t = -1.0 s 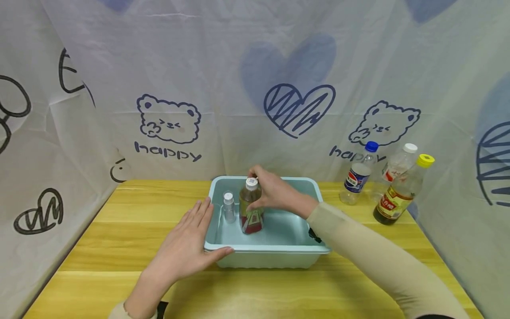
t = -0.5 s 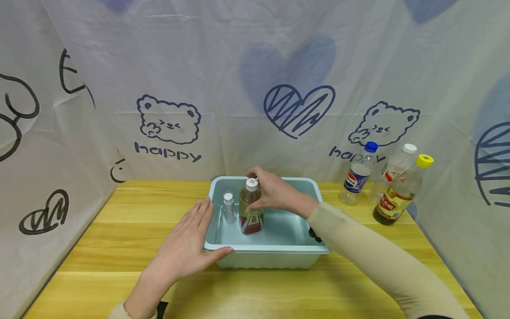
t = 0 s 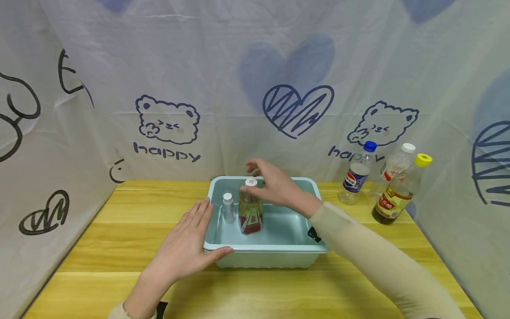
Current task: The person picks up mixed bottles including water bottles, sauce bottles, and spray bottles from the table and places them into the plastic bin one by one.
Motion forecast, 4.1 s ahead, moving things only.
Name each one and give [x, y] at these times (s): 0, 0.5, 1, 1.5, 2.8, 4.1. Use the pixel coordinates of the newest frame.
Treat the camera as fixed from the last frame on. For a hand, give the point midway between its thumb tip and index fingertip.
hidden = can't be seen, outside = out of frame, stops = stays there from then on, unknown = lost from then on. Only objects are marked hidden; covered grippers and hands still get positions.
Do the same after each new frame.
right hand: [243, 175] [250, 162] [276, 149] [314, 146] [393, 178] [399, 180]

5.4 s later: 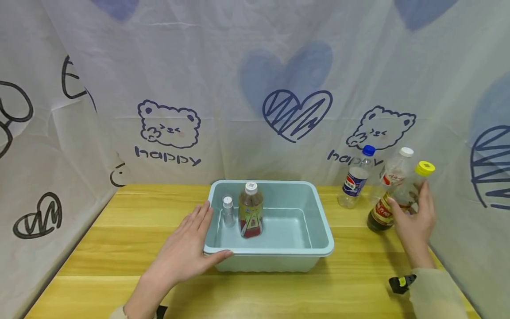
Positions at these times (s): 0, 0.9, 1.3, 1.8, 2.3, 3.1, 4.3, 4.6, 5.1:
sauce bottle with yellow cap: [398, 198] [390, 183] [382, 179] [370, 173] [351, 165] [305, 168] [286, 196] stops
right hand: [398, 187] [389, 177] [380, 173] [367, 166] [349, 163] [304, 165] [284, 185] [283, 189] [283, 190]

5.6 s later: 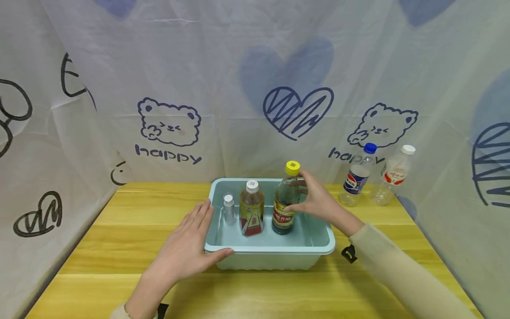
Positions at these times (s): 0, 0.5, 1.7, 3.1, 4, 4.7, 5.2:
Pepsi bottle with blue cap: [357, 175] [357, 175] [357, 175] [357, 175] [354, 174] [359, 176] [367, 180]
right hand: [284, 189] [289, 184] [336, 177] [363, 160] [356, 160] [360, 162] [365, 167]

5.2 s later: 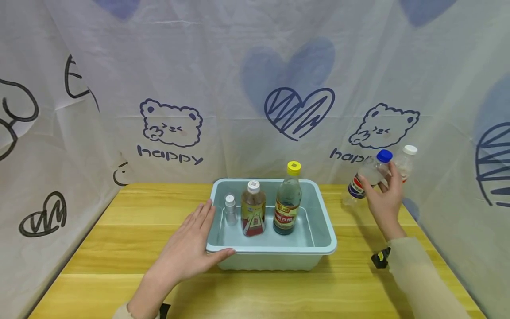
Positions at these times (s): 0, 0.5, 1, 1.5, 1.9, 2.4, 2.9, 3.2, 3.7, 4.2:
Pepsi bottle with blue cap: [366, 179] [369, 180] [368, 180] [368, 182] [370, 181] [366, 183] [357, 189] [345, 194] [324, 202] [298, 206]
right hand: [366, 167] [369, 170] [368, 174] [369, 173] [373, 175] [369, 177] [359, 184] [350, 190] [329, 196] [304, 199]

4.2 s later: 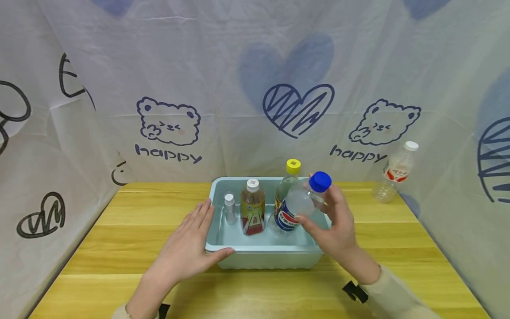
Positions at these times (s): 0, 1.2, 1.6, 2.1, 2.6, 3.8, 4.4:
Pepsi bottle with blue cap: [298, 205] [248, 213] [238, 216] [232, 217] stops
right hand: [303, 197] [245, 204] [238, 206] [233, 206] [229, 202] [248, 196] [278, 192]

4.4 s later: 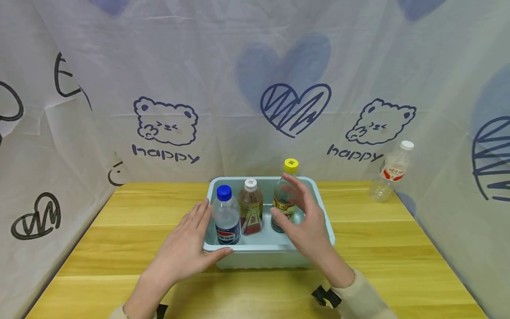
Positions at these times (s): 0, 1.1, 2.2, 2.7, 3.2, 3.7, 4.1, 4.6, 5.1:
right hand: [276, 191] [343, 174] [387, 158] [393, 153] [392, 156] [391, 158] stops

